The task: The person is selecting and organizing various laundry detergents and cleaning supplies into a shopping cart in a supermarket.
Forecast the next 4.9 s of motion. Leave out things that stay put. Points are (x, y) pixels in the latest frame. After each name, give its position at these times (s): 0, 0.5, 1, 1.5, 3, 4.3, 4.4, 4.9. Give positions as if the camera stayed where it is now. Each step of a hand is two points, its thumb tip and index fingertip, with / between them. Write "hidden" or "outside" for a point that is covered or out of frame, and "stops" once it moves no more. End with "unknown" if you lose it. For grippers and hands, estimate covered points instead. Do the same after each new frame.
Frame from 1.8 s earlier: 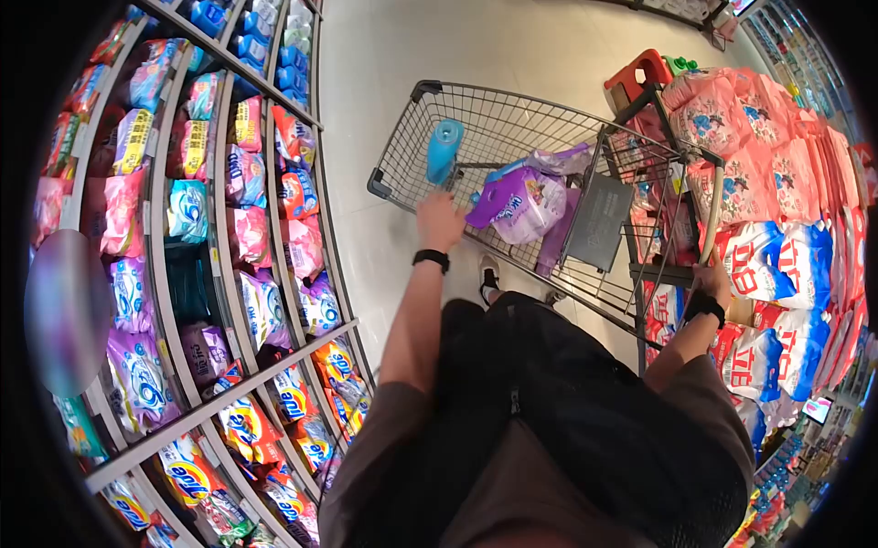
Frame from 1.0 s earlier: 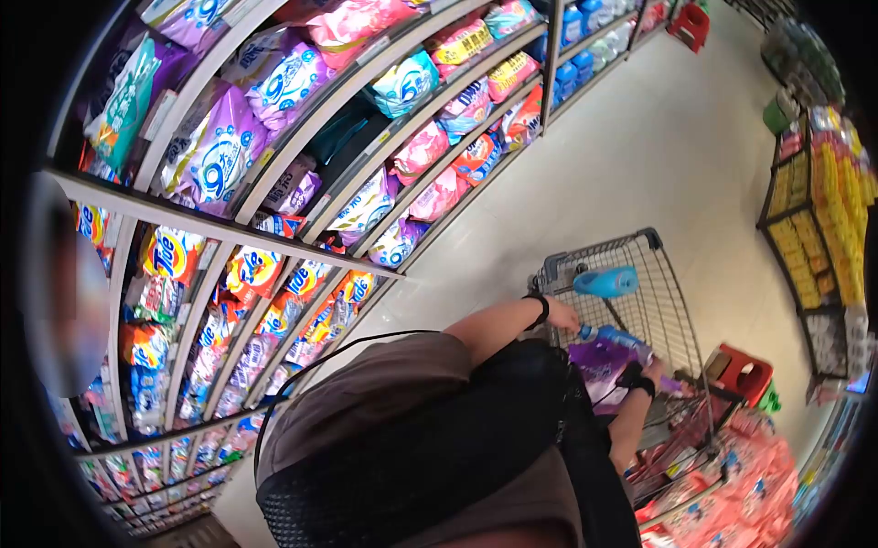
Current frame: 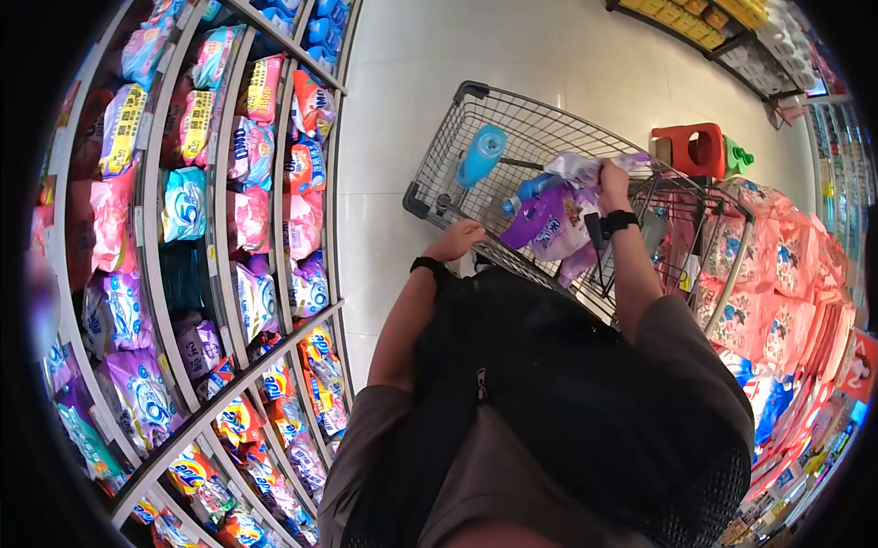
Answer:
wire shopping cart: (569, 205) (566, 190) (566, 190) (566, 190) (566, 190) (593, 161) (589, 154) (603, 193)
white and purple Liby detergent bag: (590, 169) (443, 234) (348, 430) (309, 386) (297, 380) (601, 171) (599, 174) (570, 184)
left hand: (482, 230)/(483, 227) (397, 282)/(392, 267) (402, 393)/(387, 360) (328, 399)/(323, 380) (316, 412)/(304, 384) (586, 269)/(573, 259) (585, 267)/(565, 259) (560, 272)/(539, 266)
right hand: (601, 156)/(597, 166) (487, 249)/(505, 247) (336, 383)/(359, 379) (311, 368)/(314, 349) (315, 367)/(315, 355) (611, 173)/(607, 176) (606, 180)/(603, 179) (589, 206)/(602, 184)

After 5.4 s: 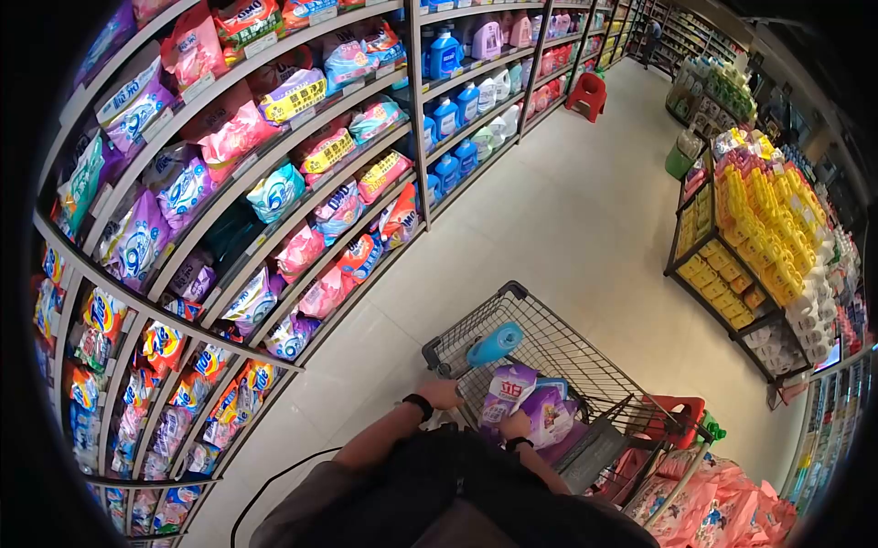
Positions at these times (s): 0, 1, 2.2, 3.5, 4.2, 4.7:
wire shopping cart: (562, 390) (561, 394) (602, 287) (619, 220) (616, 201) (619, 189)
white and purple Liby detergent bag: (508, 395) (535, 297) stops
turquoise detergent bottle: (495, 344) (495, 344) (495, 344) (495, 344) (495, 344) (580, 171)
left hand: (463, 400)/(456, 385) (464, 366)/(461, 359) (533, 241)/(520, 232) (575, 213)/(568, 196) (573, 193)/(570, 192) (582, 176)/(580, 174)
right hand: (503, 412)/(514, 413) (643, 508)/(651, 511) (694, 370)/(700, 379) (723, 236)/(727, 240) (576, 178)/(575, 179) (570, 169)/(569, 179)

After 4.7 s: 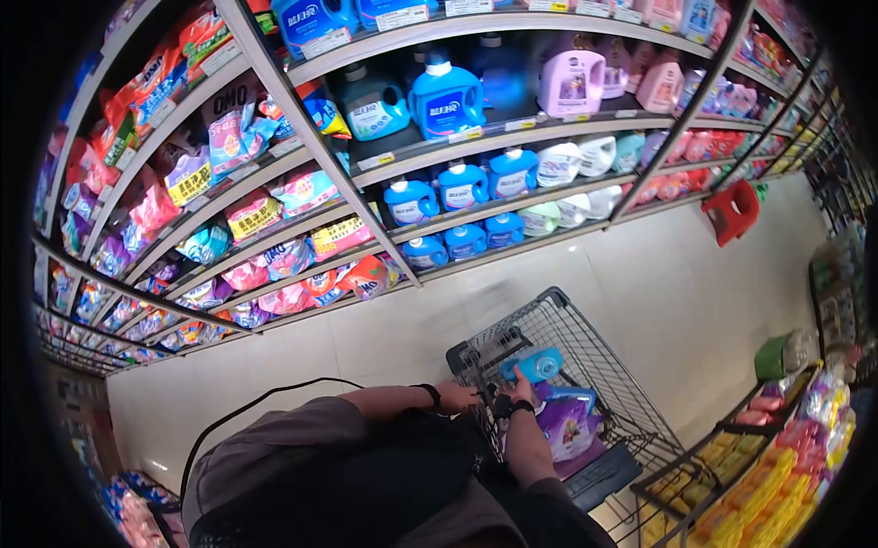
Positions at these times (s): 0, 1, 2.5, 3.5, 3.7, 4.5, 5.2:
wire shopping cart: (569, 418) (614, 372) stops
turquoise detergent bottle: (536, 366) (573, 286) (382, 110) (421, 75) stops
large purple detergent bag: (567, 427) (567, 427) (567, 427) (567, 427) (567, 427) (601, 373) (616, 364)
left hand: (468, 410)/(476, 401) (522, 328)/(520, 298) (382, 106)/(349, 94) (569, 204)/(591, 184) (603, 279)/(629, 266) (626, 342)/(622, 337) (645, 338)/(645, 329)
right hand: (512, 361)/(515, 364) (574, 311)/(580, 304) (411, 103)/(407, 83) (574, 309)/(599, 293) (590, 348)/(614, 342) (638, 349)/(642, 348) (662, 345)/(662, 351)

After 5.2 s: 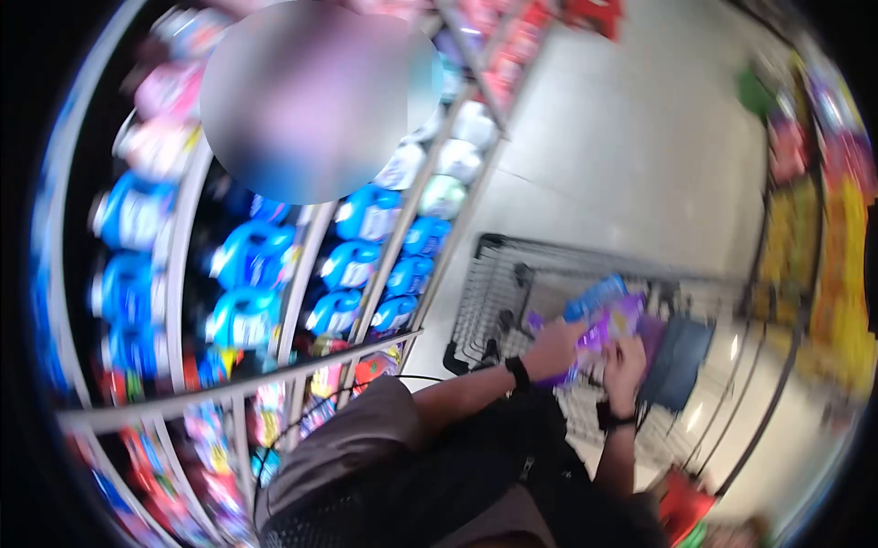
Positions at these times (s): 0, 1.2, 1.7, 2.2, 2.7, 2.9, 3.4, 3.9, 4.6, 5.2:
large purple detergent bag: (604, 332) (507, 264) (515, 212) stops
blue detergent bottle: (594, 297) (594, 297) (609, 282) (607, 290) (614, 333) (598, 339) (472, 381) (361, 328) (274, 228) (285, 198)
left hand: (584, 342)/(579, 332) (494, 233)/(488, 213) (608, 272)/(597, 254) (600, 279)/(585, 280) (592, 349)/(593, 325) (563, 405)/(580, 360) (443, 423)/(407, 392) (360, 364)/(330, 319) (262, 248)/(229, 239) (270, 199)/(245, 198)
right hand: (608, 336)/(614, 340) (569, 269)/(569, 257) (615, 299)/(616, 308) (622, 296)/(620, 299) (606, 339)/(612, 337) (589, 344)/(590, 347) (476, 385)/(478, 362) (347, 312)/(346, 306) (274, 178)/(265, 193) (282, 184)/(286, 178)

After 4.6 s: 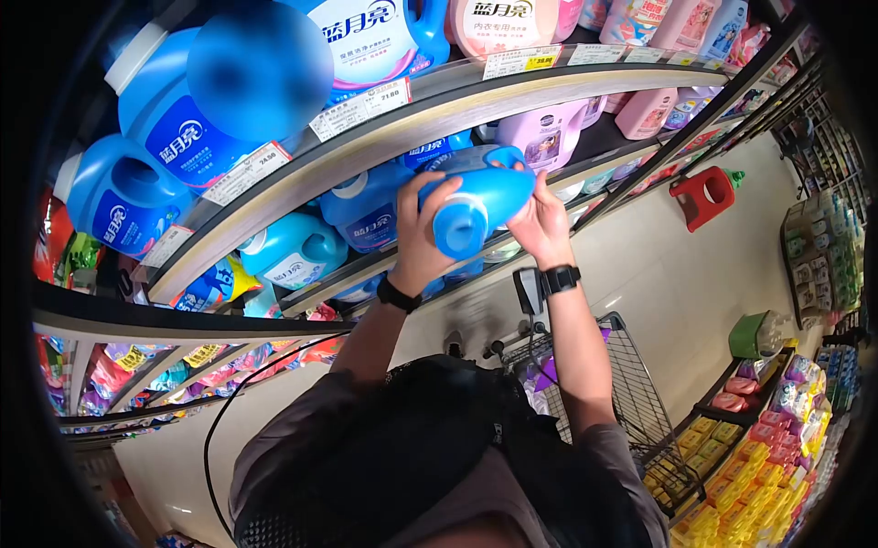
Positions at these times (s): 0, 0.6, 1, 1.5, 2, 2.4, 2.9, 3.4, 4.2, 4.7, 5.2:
blue detergent bottle: (475, 196) (468, 155) (474, 132) (457, 148) stops
lilac detergent bottle: (596, 444) (596, 444) (596, 444) (596, 444) (612, 417) (617, 412) (617, 392) (686, 397) (687, 341) (671, 238) (673, 273)
left hand: (475, 224)/(462, 178) (481, 153)/(450, 115) (489, 139)/(449, 107) (661, 301)/(671, 266) (620, 411)/(629, 401) (626, 402)/(636, 404) (626, 387)/(629, 385) (669, 386)/(673, 377) (659, 327)/(656, 317) (664, 216)/(650, 212) (679, 267)/(679, 259)
right hand: (546, 164)/(510, 157) (507, 153)/(498, 143) (606, 321)/(598, 306) (654, 420)/(653, 417) (618, 416)/(608, 417) (629, 413)/(622, 414) (623, 388)/(624, 389) (686, 392)/(703, 391) (692, 361)/(697, 336) (701, 217)/(699, 195) (692, 244)/(692, 229)

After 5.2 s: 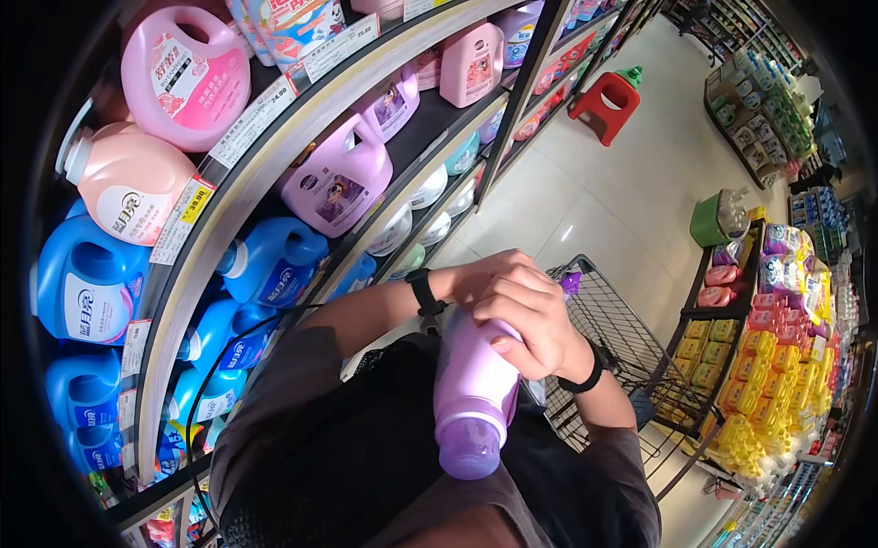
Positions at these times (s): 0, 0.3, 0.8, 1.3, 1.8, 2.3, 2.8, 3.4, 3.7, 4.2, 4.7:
wire shopping cart: (617, 349) (617, 349) (617, 349) (617, 349) (617, 349) (617, 349) (617, 349) (617, 349) (617, 349) (621, 356) (661, 332)
lilac detergent bottle: (476, 377) (533, 387) (595, 288) (556, 218) (474, 113) (445, 86) (440, 79) (456, 57) (460, 63) stops
left hand: (521, 324)/(523, 308) (578, 314)/(584, 290) (540, 299)/(558, 299) (511, 225)/(518, 232) (471, 136)/(458, 126) (443, 100)/(411, 91) (448, 110)/(405, 91) (471, 97)/(433, 80) (569, 161)/(559, 134) (578, 264)/(564, 232) (609, 276)/(604, 237)
right hand: (484, 345)/(486, 314) (540, 356)/(566, 321) (645, 219)/(638, 240) (590, 180)/(578, 173) (480, 74)/(472, 67) (445, 47)/(437, 34) (454, 76)/(435, 53) (586, 183)/(589, 166) (689, 320)/(700, 314) (644, 492)/(652, 485) (686, 462)/(689, 465)

